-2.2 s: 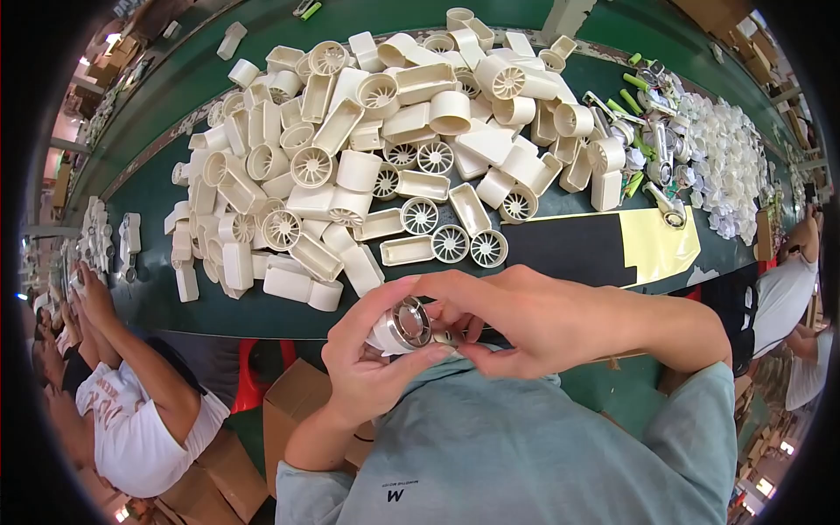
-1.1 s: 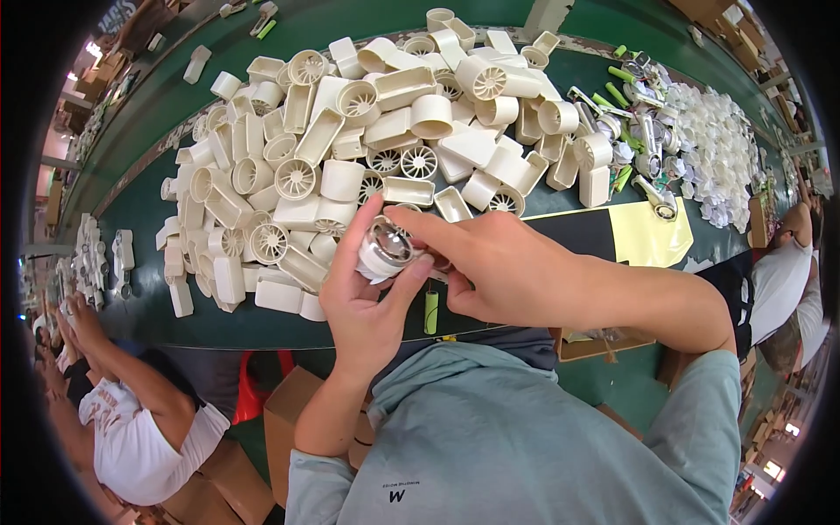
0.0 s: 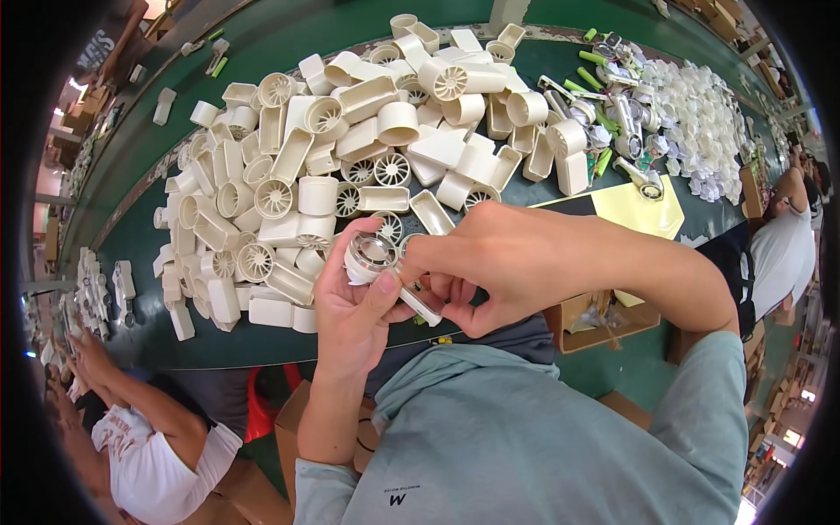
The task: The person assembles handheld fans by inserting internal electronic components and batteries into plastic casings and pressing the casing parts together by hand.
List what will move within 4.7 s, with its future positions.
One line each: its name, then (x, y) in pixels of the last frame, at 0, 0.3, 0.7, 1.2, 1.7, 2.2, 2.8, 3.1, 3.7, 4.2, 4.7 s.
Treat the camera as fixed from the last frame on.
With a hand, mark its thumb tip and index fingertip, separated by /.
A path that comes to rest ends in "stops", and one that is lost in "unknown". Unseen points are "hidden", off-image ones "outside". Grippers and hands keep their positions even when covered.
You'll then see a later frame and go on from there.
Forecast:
silver fan assembly with green battery: (382, 264) (381, 251) (395, 249) (368, 281) (375, 279) (393, 294) (446, 419) (449, 433) (453, 440) (456, 436) (455, 434)
left hand: (390, 267)/(378, 217) (383, 259)/(382, 216) (392, 256)/(397, 221) (382, 305)/(349, 211) (398, 297)/(363, 221) (426, 325)/(397, 252) (468, 438)/(454, 395) (472, 452)/(456, 405) stops
right hand: (461, 302)/(428, 293) (460, 297)/(406, 297) (457, 299)/(415, 307) (446, 322)/(424, 299) (436, 312)/(414, 285) (447, 328)/(433, 296) (470, 442)/(468, 419) (471, 453)/(485, 415) (472, 457)/(480, 422) (475, 450)/(479, 421) (474, 445)/(478, 418)

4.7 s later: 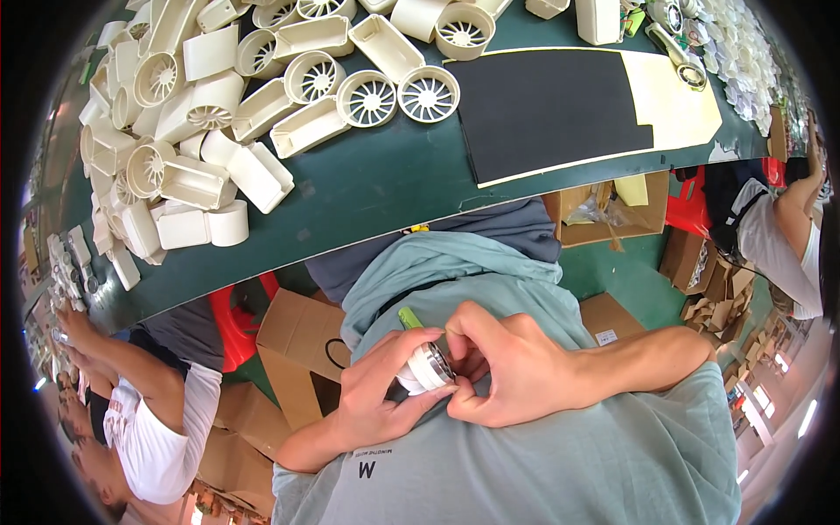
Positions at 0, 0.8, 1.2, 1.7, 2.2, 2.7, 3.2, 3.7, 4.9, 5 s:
silver fan assembly with green battery: (434, 369) (390, 326) (350, 316) (259, 233) (268, 255) (315, 164) (314, 219) (281, 209) (390, 299) (401, 303)
left hand: (455, 386)/(439, 333) (419, 343)/(387, 269) (398, 333)/(304, 218) (327, 258)/(218, 67) (346, 289)/(245, 101) (365, 194)/(307, 68) (357, 239)/(289, 99) (317, 234)/(228, 112) (408, 306)/(379, 270) (409, 312)/(383, 280)
right hand: (459, 382)/(464, 348) (441, 343)/(471, 315) (429, 319)/(485, 305) (378, 281)/(461, 205) (393, 310)/(422, 240) (404, 214)/(443, 144) (394, 254)/(434, 212) (384, 265)/(377, 200) (434, 297)/(384, 244) (444, 301)/(397, 246)

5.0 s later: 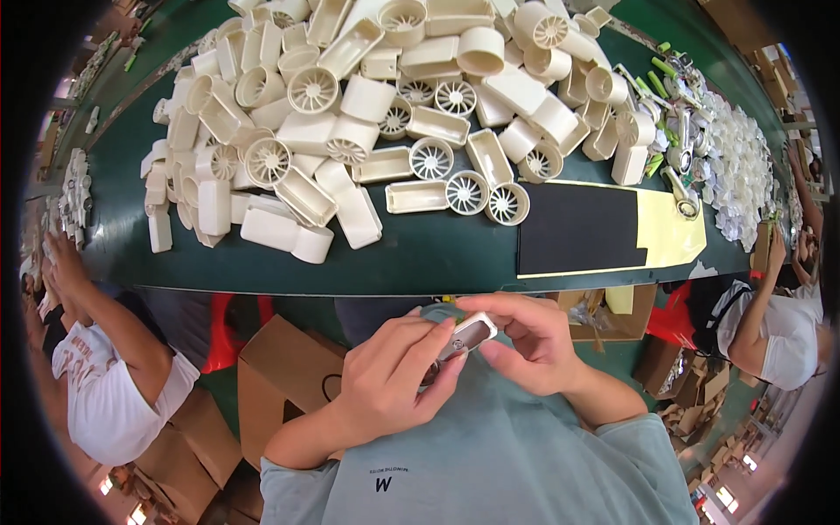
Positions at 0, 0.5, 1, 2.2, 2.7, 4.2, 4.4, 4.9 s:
silver fan assembly with green battery: (455, 343) (459, 372) (462, 378) (453, 402) (456, 400) (444, 403) (463, 387) (487, 319)
left hand: (452, 353)/(453, 322) (459, 378)/(459, 347) (453, 388)/(457, 360) (447, 409)/(450, 378) (447, 407)/(454, 375) (438, 402)/(441, 385) (461, 382)/(457, 358) (483, 332)/(509, 290)
right hand: (487, 348)/(467, 300) (478, 378)/(454, 335) (473, 391)/(456, 343) (458, 408)/(448, 377) (460, 405)/(448, 374) (455, 409)/(436, 378) (466, 389)/(454, 357) (514, 336)/(540, 289)

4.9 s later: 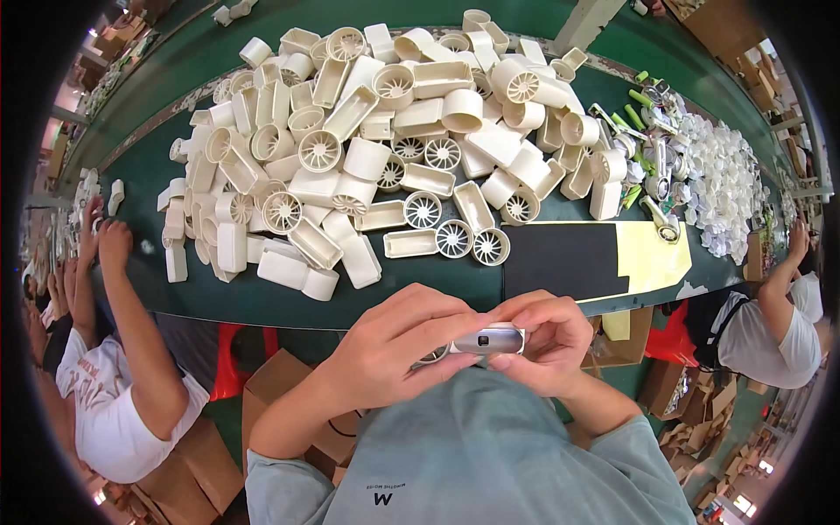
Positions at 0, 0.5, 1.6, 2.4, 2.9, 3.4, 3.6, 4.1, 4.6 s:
silver fan assembly with green battery: (470, 344) (457, 257) (466, 206) (507, 249) (514, 234) (497, 251) (492, 246) (495, 258) (501, 246)
left hand: (469, 356)/(486, 318) (456, 272)/(473, 241) (448, 228)/(478, 177) (508, 269)/(538, 219) (510, 253)/(531, 202) (509, 264)/(524, 215) (510, 266)/(515, 219) (503, 269)/(511, 225) (493, 265)/(506, 214)
right hand: (495, 359)/(515, 317) (492, 292)/(505, 240) (488, 247)/(504, 180) (534, 267)/(571, 226) (537, 254)/(578, 206) (531, 258)/(550, 220) (535, 250)/(552, 210) (538, 259)/(545, 221) (527, 257)/(521, 218)

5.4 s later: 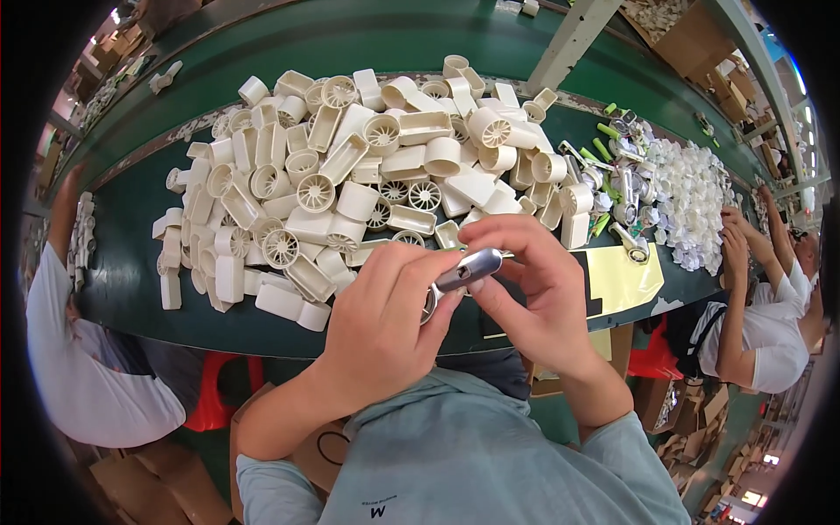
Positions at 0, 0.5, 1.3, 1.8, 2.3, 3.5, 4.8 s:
silver fan assembly with green battery: (453, 278) (432, 303) (419, 297) (420, 297) (412, 303) (430, 215) (456, 245)
left hand: (450, 294)/(455, 255) (441, 324)/(441, 287) (434, 310)/(434, 285) (423, 310)/(424, 283) (415, 309)/(431, 275) (429, 257)/(432, 244) (433, 262)/(459, 229)
right hand: (479, 280)/(472, 252) (474, 304)/(458, 277) (468, 289)/(452, 269) (471, 298)/(459, 241) (445, 309)/(439, 281) (453, 242)/(449, 220) (466, 263)/(476, 228)

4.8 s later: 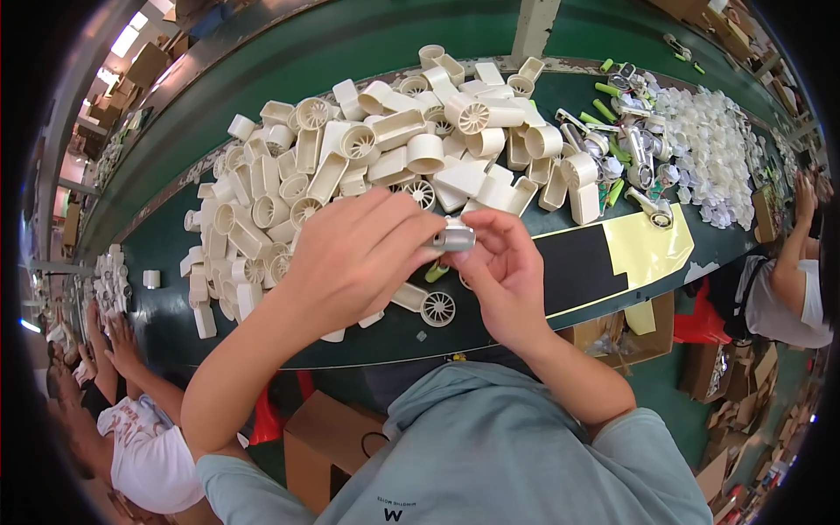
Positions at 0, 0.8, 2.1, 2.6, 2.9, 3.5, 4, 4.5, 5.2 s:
silver fan assembly with green battery: (444, 239) (315, 312) (364, 323) (372, 335) (372, 328) (390, 321) (401, 306) stops
left hand: (422, 260)/(438, 223) (329, 312)/(308, 294) (377, 326)/(361, 301) (377, 342)/(360, 321) (376, 335)/(359, 313) (398, 331)/(388, 300) (412, 316)/(401, 283) (415, 317)/(403, 284) (409, 309)/(400, 276)
right hand: (460, 255)/(466, 217) (455, 357)/(446, 348) (453, 321)/(447, 315) (429, 326)/(423, 321) (472, 376)/(465, 371) (459, 301)/(456, 276) (461, 286)/(458, 260) (451, 294)/(444, 272) (469, 281)/(458, 261)

